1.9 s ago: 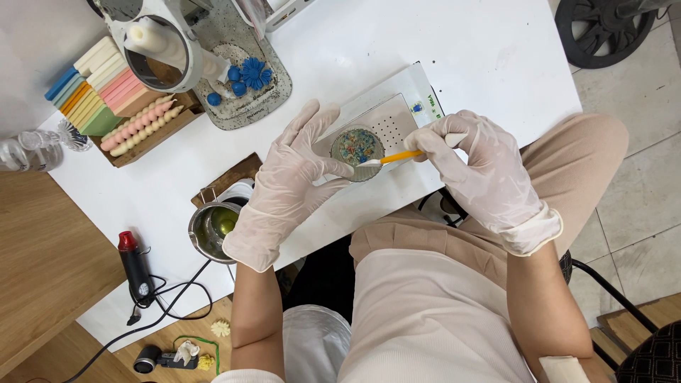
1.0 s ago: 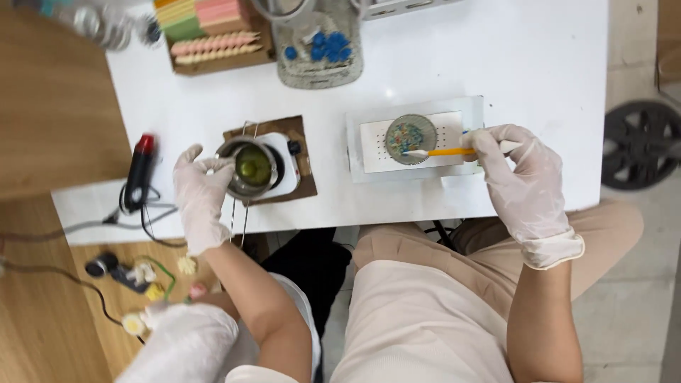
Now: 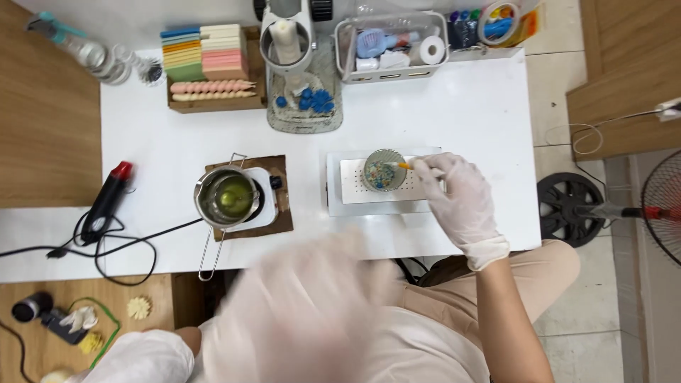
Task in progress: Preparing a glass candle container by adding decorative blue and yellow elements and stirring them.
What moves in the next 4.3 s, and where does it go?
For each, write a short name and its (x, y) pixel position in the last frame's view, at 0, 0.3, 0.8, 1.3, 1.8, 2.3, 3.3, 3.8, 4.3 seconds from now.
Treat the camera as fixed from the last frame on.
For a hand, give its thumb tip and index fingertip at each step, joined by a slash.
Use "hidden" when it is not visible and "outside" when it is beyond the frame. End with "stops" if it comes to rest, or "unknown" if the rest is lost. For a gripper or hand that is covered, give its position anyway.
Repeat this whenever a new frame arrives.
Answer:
ribbed glass candle cup with colored bits: (384, 170) (384, 170) (384, 170) (387, 173) (392, 182) stops
small yellow-handled spatula: (406, 165) (397, 163) (402, 165) (403, 174) (408, 184) (408, 186) (396, 185) (403, 181) (401, 175)
left hand: (339, 238)/(312, 257) (403, 235)/(385, 201) (399, 223)/(361, 148) (410, 191)/(379, 146) (408, 205)/(369, 148) (413, 208)/(371, 151) (416, 196)/(383, 160) (419, 199)/(382, 160) (420, 204)/(384, 163)
right hand: (417, 169)/(420, 166) (392, 163)/(400, 165) (398, 162)/(402, 162) (399, 173)/(404, 167) (405, 172)/(419, 177) (406, 190)/(412, 185) (399, 196)/(400, 188) (403, 198)/(405, 186) (418, 185)/(419, 183)

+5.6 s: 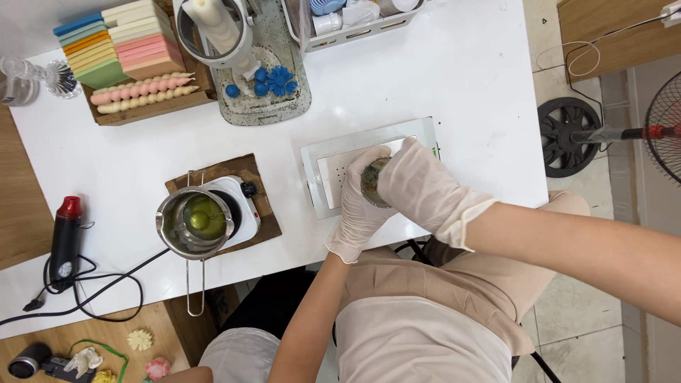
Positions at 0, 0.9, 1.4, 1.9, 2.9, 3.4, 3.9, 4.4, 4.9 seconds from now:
ribbed glass candle cup with colored bits: (379, 182) (377, 177) (382, 177) (377, 172) (380, 168) (378, 168) (373, 167) (371, 164) (363, 159)
left hand: (416, 194)/(385, 151) (414, 193)/(376, 149) (414, 186)/(359, 147) (409, 170)/(361, 148) (413, 171)/(365, 139) (408, 174)/(368, 140) (410, 178)/(345, 139) (396, 169)/(349, 139) (399, 169)/(350, 132)
right hand: (413, 169)/(416, 176) (398, 166)/(402, 167) (382, 159)/(382, 156) (380, 160)/(382, 160) (388, 156)/(386, 153) (385, 168)/(386, 165) (405, 169)/(405, 167) (405, 158)/(405, 158) (381, 148)/(384, 146)

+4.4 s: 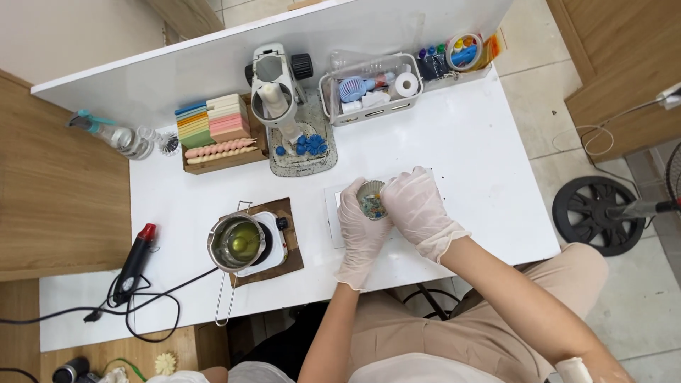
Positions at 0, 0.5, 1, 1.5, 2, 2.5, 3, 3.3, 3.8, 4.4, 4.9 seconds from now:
left hand: (394, 206)/(356, 179) (396, 205)/(356, 174) (398, 211)/(366, 178) (402, 205)/(371, 175) (402, 212)/(374, 178) (401, 218)/(370, 182) (403, 209)/(354, 174) (405, 209)/(362, 178) (407, 216)/(373, 178) stops
right hand: (400, 196)/(400, 196) (386, 194)/(388, 192) (384, 194)/(385, 192) (387, 193)/(387, 193) (397, 187)/(400, 188) (397, 192)/(399, 191) (399, 191)/(401, 188) (396, 190)/(397, 190) (398, 195)/(402, 196) (402, 193)/(401, 190) (403, 196)/(403, 196)

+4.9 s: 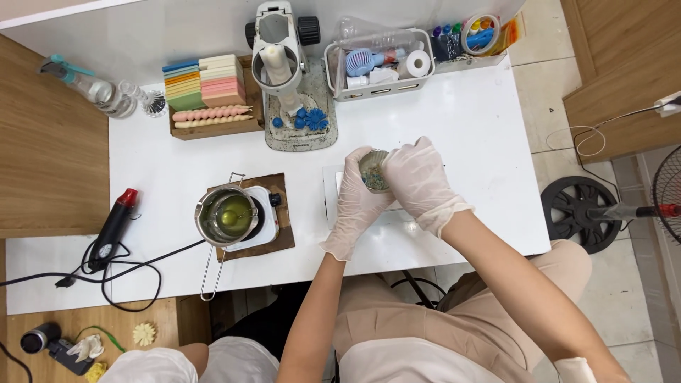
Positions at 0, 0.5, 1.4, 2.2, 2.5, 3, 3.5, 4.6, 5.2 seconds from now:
ribbed glass candle cup with colored bits: (377, 171) (375, 171) (384, 171) (379, 185) (382, 195) (384, 195) (381, 195) (386, 188) (383, 189)
small yellow-handled spatula: hidden hidden hidden (380, 175) (388, 186) (392, 180) (390, 187) (391, 188) (392, 197)
left hand: (405, 190)/(369, 148) (405, 189)/(370, 148) (404, 178)/(365, 148) (393, 192)/(369, 153) (388, 212)/(391, 166) (376, 212)/(402, 166) (397, 212)/(377, 163) (380, 208)/(388, 170) (370, 202)/(367, 191)
right hand: (403, 168)/(403, 168) (400, 171)/(398, 171) (405, 175)/(406, 180) (397, 187)/(394, 187) (409, 196)/(405, 197) (411, 193)/(408, 192) (408, 192)/(412, 199) (398, 191)/(403, 193) (398, 199)/(411, 204)

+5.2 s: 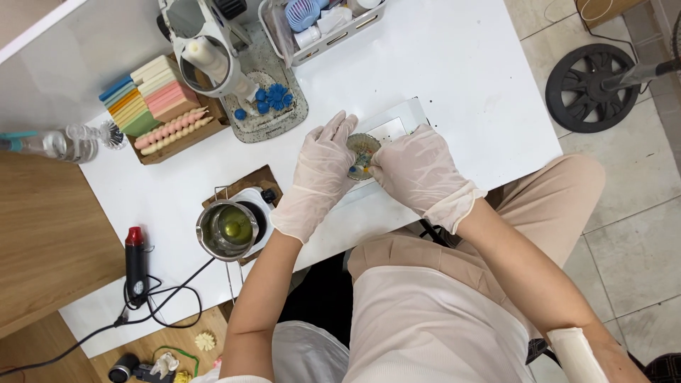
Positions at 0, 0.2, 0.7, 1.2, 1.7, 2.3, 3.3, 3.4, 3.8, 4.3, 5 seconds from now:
small yellow-handled spatula: (368, 169) (371, 169) (373, 169) (376, 167) (377, 165) (370, 161) (366, 154) (365, 150) stops
left hand: (351, 174)/(345, 164) (349, 167)/(351, 134) (352, 179)/(347, 157) (366, 194)/(350, 174) (355, 174)/(345, 169) (257, 104)/(248, 111) (259, 98)/(258, 104) (249, 120)/(261, 114) (311, 207)/(308, 189) (358, 306)/(368, 246) (393, 172)/(329, 120)
right hand: (374, 169)/(390, 170) (377, 169)/(392, 170) (378, 163)/(394, 162) (382, 160)/(396, 162) (385, 157)/(398, 159) (374, 158)/(389, 153) (371, 149)/(390, 146) (368, 145)/(381, 143) (359, 157)/(368, 149) (368, 153)/(371, 149) (370, 150)/(381, 146)

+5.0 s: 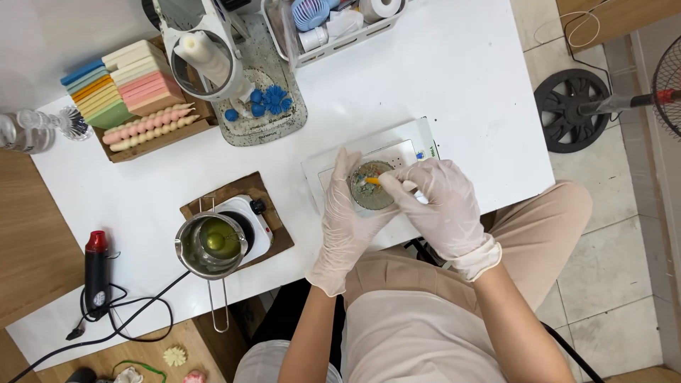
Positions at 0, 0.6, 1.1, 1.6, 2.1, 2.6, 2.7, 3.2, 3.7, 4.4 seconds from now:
left hand: (403, 207)/(340, 148) (401, 205)/(367, 156) stops

